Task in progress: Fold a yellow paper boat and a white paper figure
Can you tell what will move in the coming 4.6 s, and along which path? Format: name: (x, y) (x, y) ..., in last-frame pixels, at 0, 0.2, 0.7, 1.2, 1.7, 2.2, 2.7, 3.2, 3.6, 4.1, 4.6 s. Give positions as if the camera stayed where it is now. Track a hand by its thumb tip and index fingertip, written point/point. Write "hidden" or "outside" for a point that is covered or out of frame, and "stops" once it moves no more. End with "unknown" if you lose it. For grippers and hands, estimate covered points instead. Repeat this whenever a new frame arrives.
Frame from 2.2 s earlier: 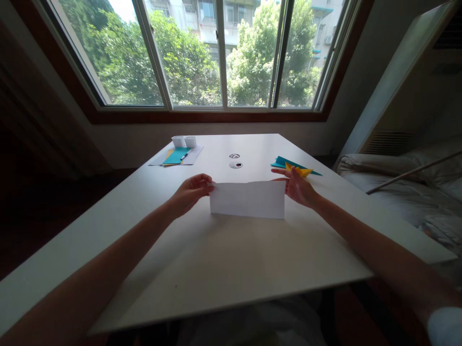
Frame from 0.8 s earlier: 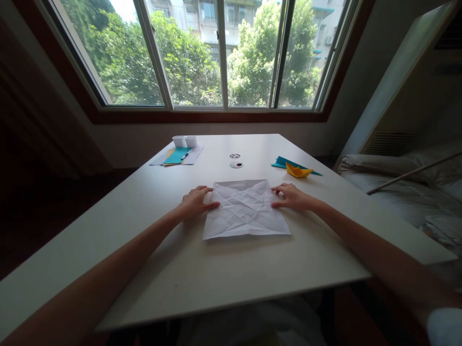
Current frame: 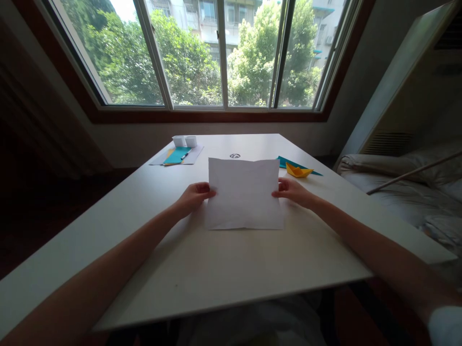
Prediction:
white square sheet of paper: (244, 194) (245, 206) (245, 209) (246, 214) (247, 212) (245, 212) (247, 212) (247, 213) (246, 208) (245, 208) (237, 204)
left hand: (218, 194)/(217, 191) (217, 197)/(216, 195) (217, 199)/(218, 198) (217, 206)/(222, 205) (220, 208)/(211, 200) (244, 217)/(243, 205) (236, 228)/(232, 197) (220, 237)/(221, 195) (218, 225)/(225, 200) (217, 217)/(224, 204) (214, 186)/(211, 186)
right hand: (272, 195)/(268, 184) (275, 194)/(271, 193) (275, 197)/(269, 196) (273, 202)/(267, 202) (269, 207)/(267, 201) (253, 209)/(245, 201) (265, 225)/(258, 195) (291, 234)/(270, 194) (281, 227)/(261, 197) (277, 222)/(261, 200) (265, 201)/(259, 190)

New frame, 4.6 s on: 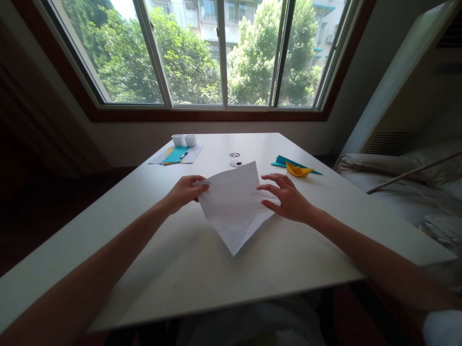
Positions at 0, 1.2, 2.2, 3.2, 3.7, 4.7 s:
white square sheet of paper: (235, 205) (242, 203) (245, 208) (246, 222) (247, 203) (264, 204)
left hand: (213, 186)/(209, 187) (199, 207)/(199, 207) (225, 208)/(221, 205) (205, 222)/(223, 215) (223, 215)/(231, 206) (226, 200)/(224, 198)
right hand: (264, 202)/(258, 190) (278, 200)/(283, 199) (263, 203)/(263, 191) (282, 208)/(262, 208) (274, 207)/(255, 202) (269, 185)/(267, 183)

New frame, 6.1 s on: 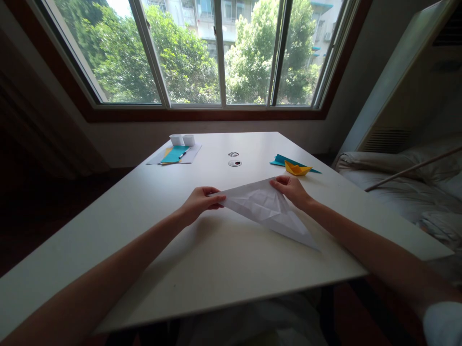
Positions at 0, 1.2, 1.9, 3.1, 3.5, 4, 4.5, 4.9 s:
left hand: (226, 196)/(224, 197) (221, 191)/(222, 188) (216, 192)/(216, 190) (223, 204)/(222, 202) (224, 207)/(224, 203) (226, 208)/(226, 207) (228, 208)/(227, 206) (229, 212)/(226, 208)

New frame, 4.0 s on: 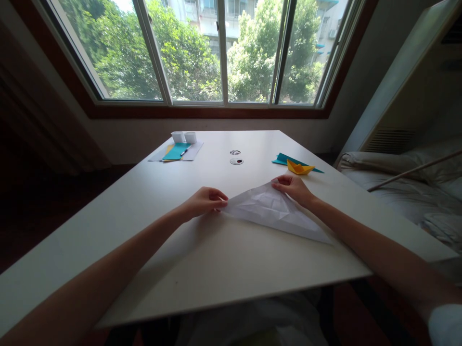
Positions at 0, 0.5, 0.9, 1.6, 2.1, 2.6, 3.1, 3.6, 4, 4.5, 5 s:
white square sheet of paper: (271, 210) (270, 210) (270, 211) (271, 214) (272, 215) (273, 216) (269, 210) (260, 202) (253, 198) (251, 200) hidden
left hand: (228, 205)/(228, 204) (230, 205)/(229, 203) (231, 209)/(228, 205) (228, 211)/(234, 208) (233, 219)/(254, 220) (233, 221)/(256, 223) (233, 219)/(253, 219) (240, 220)/(253, 214) (235, 217)/(250, 211) (234, 222)/(248, 211) unknown
right hand: (272, 185)/(271, 182) (270, 184)/(270, 183) (270, 184)/(269, 184) (270, 194)/(267, 194) (270, 194)/(268, 194) (270, 193)/(268, 192) (265, 189)/(263, 189) (260, 183)/(254, 179) (247, 206)/(240, 194) (263, 210)/(253, 196) unknown

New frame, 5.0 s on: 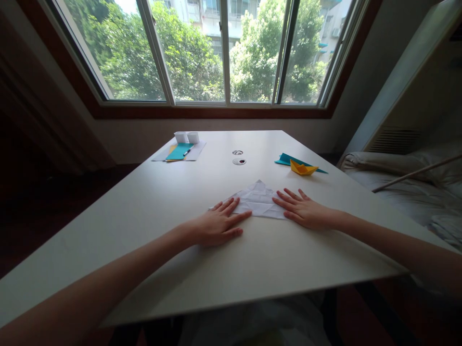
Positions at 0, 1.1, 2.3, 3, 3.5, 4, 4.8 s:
white square sheet of paper: hidden (260, 197) (258, 198) (257, 220) (258, 221) (254, 209) (257, 211)

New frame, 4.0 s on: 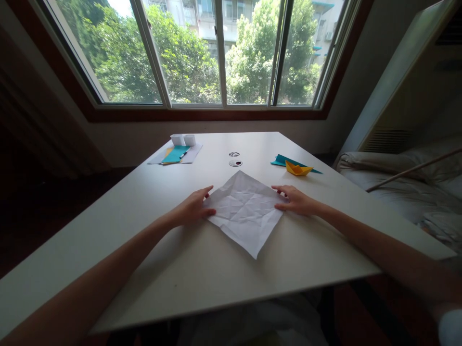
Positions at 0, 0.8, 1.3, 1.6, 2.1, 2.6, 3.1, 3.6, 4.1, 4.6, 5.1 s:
white square sheet of paper: (245, 210) (247, 212) (246, 217) (248, 217) (246, 216) (249, 199) (247, 206) (248, 207) (248, 203) (253, 196) (254, 200)
left hand: (216, 210)/(212, 188) (208, 204)/(212, 204) (205, 206)/(211, 206) (219, 228)/(237, 218) (230, 228)/(241, 224) (224, 197)/(224, 198) (224, 205)/(226, 204) (225, 208)/(227, 204) (223, 206)/(223, 202) (219, 201)/(215, 203) (219, 203)/(216, 204)
right hand: (275, 206)/(271, 189) (280, 200)/(277, 198) (283, 200)/(273, 203) (280, 204)/(270, 202) (264, 227)/(252, 224) (255, 177)/(251, 175) (247, 179)/(247, 175) (248, 180)/(247, 176) (247, 174)/(247, 174) (255, 167)/(255, 166) (254, 172)/(254, 172)

